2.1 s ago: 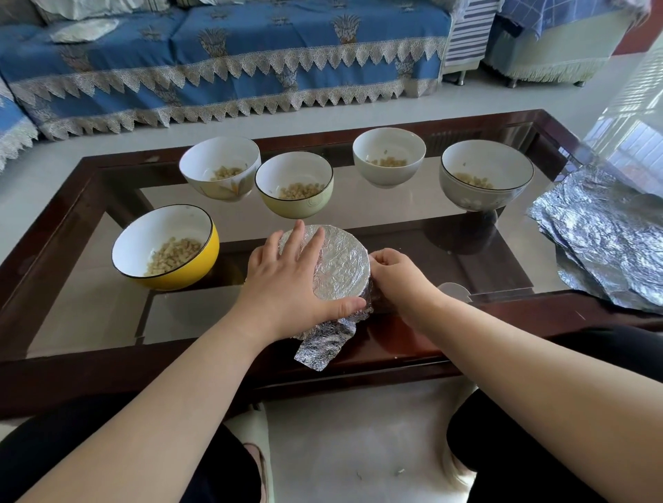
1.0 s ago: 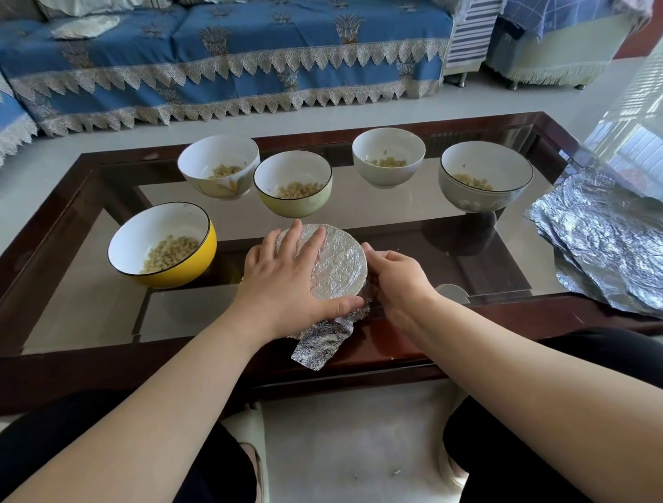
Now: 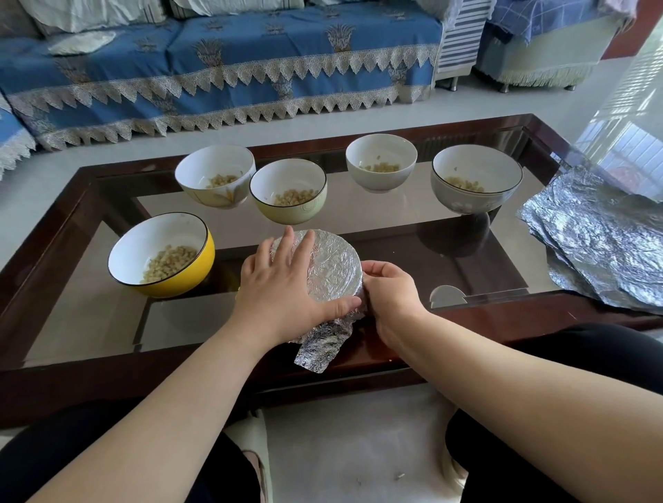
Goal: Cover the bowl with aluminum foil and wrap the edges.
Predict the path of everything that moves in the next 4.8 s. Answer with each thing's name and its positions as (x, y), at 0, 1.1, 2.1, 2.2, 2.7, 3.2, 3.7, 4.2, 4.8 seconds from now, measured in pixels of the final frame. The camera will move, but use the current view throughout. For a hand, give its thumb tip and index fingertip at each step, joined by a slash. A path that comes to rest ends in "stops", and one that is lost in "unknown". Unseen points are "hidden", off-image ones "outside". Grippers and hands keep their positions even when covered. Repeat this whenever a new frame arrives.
left hand: (355, 299)/(308, 228) (339, 294)/(285, 234) (338, 295)/(287, 235) (338, 295)/(287, 234) (337, 290)/(282, 234) (340, 288)/(282, 235) (339, 284)/(281, 235) (342, 282)/(281, 235) (343, 281)/(281, 233)
right hand: (358, 273)/(352, 269) (350, 253)/(339, 259) (348, 267)/(344, 259) (356, 266)/(350, 256) (356, 247)/(350, 260) (343, 271)/(327, 267) (350, 265)/(335, 266) (347, 263)/(340, 270) (352, 255)/(349, 252)

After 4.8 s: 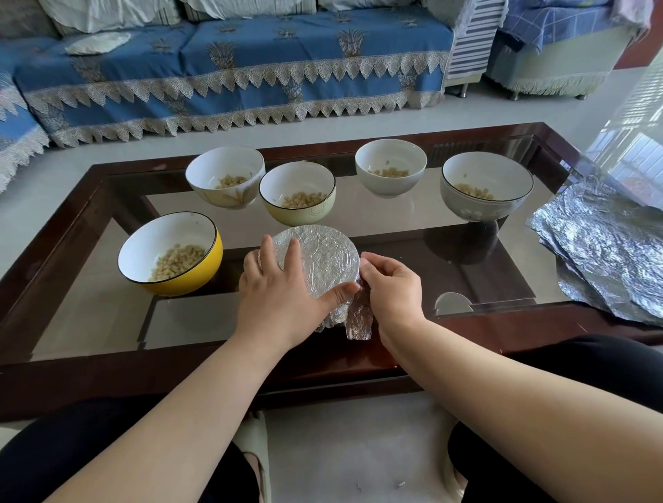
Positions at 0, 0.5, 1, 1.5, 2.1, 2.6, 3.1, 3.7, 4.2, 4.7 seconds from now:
left hand: (351, 285)/(289, 236) (338, 269)/(282, 228) (342, 300)/(299, 223) (342, 299)/(299, 228) (344, 295)/(298, 229) (345, 294)/(298, 229) (346, 293)/(297, 229) (350, 286)/(296, 230) stops
right hand: (360, 259)/(357, 256) (347, 258)/(349, 255) (342, 258)/(342, 258) (352, 267)/(339, 266) (356, 257)/(362, 276) (356, 257)/(350, 268) (359, 260)/(354, 260) (369, 266)/(344, 268) (365, 289)/(330, 269) (359, 275)/(344, 273)

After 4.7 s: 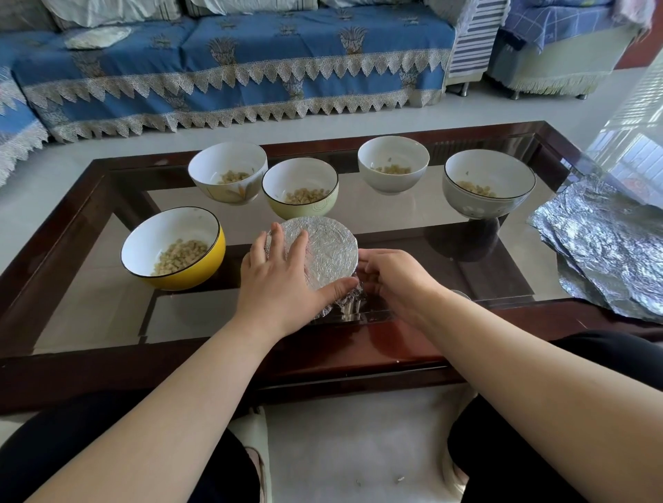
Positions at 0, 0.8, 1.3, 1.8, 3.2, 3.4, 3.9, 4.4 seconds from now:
foil-covered bowl: (315, 262) (317, 263) (325, 271) stops
left hand: (350, 279)/(300, 227) (356, 274)/(296, 226) (350, 273)/(309, 214) (355, 291)/(314, 224) stops
right hand: (363, 270)/(347, 268) (360, 239)/(360, 232) (361, 236)/(358, 245) (369, 262)/(361, 264) (374, 249)/(368, 266) (376, 249)/(372, 267) (368, 253)/(366, 253) (389, 262)/(370, 266)

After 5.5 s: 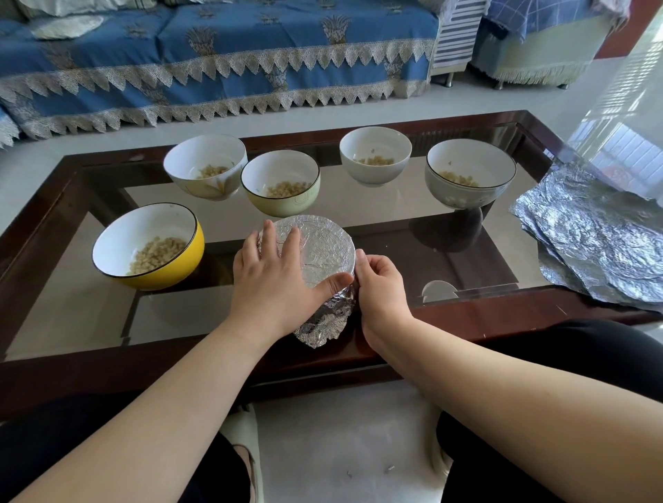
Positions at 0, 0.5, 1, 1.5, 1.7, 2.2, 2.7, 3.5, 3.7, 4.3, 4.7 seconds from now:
left hand: (347, 272)/(292, 223) (347, 274)/(291, 222) (327, 257)/(282, 221) (329, 300)/(305, 220) (332, 305)/(309, 224) (338, 299)/(307, 221) (340, 295)/(303, 218) (352, 277)/(290, 218) stops
right hand: (357, 248)/(353, 266) (357, 252)/(357, 249) (352, 253)/(350, 257) (340, 247)/(334, 253) (337, 246)/(335, 244) (345, 259)/(335, 264) (344, 252)/(342, 265) (354, 254)/(344, 251) (355, 249)/(339, 249) (356, 258)/(338, 251) (350, 256)/(332, 249)

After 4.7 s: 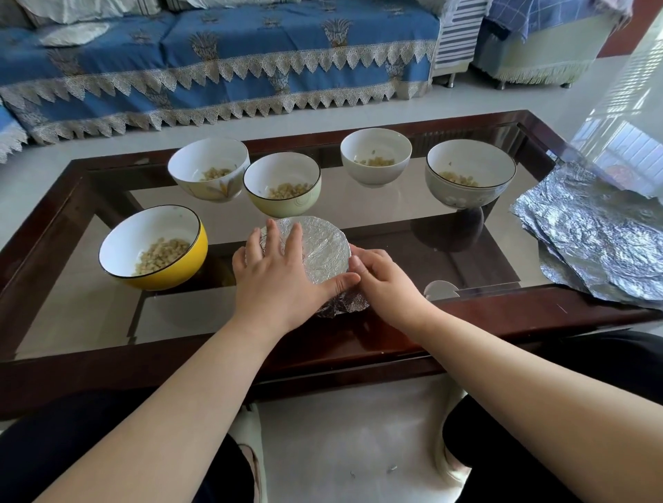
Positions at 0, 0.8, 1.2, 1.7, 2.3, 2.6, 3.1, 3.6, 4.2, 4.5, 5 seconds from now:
left hand: (353, 274)/(292, 220) (352, 270)/(291, 219) (350, 269)/(290, 219) (352, 269)/(290, 220) (350, 269)/(290, 220) (349, 263)/(288, 222) (332, 304)/(279, 223) (337, 303)/(275, 223) (339, 298)/(275, 223) stops
right hand: (350, 256)/(332, 249) (345, 259)/(329, 251) (347, 257)/(334, 256) (346, 252)/(340, 261) (347, 267)/(346, 256) (366, 260)/(357, 251) (351, 254)/(344, 252) (351, 266)/(345, 254) (352, 257)/(348, 257) (353, 256)/(349, 255) (348, 258)/(343, 257)

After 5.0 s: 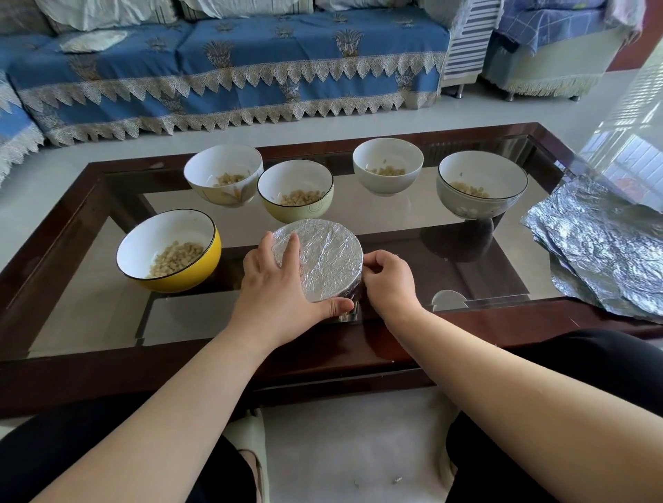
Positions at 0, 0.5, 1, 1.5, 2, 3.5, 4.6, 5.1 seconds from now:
foil-covered bowl: (317, 264) (316, 262) (317, 262) (318, 262) (319, 261) (319, 261) (320, 262) (296, 236)
left hand: (351, 301)/(290, 229) (351, 296)/(287, 228) (352, 296)/(291, 226) (352, 297)/(292, 226) (357, 292)/(285, 223) (351, 295)/(285, 229) (283, 269)/(294, 274) (244, 245)/(259, 245)
right hand: (359, 266)/(355, 264) (365, 245)/(350, 263) (358, 245)/(351, 262) (354, 253)/(350, 269) (372, 253)/(358, 262) (370, 258)/(359, 258) (359, 248)/(350, 269) (346, 228)/(330, 242)

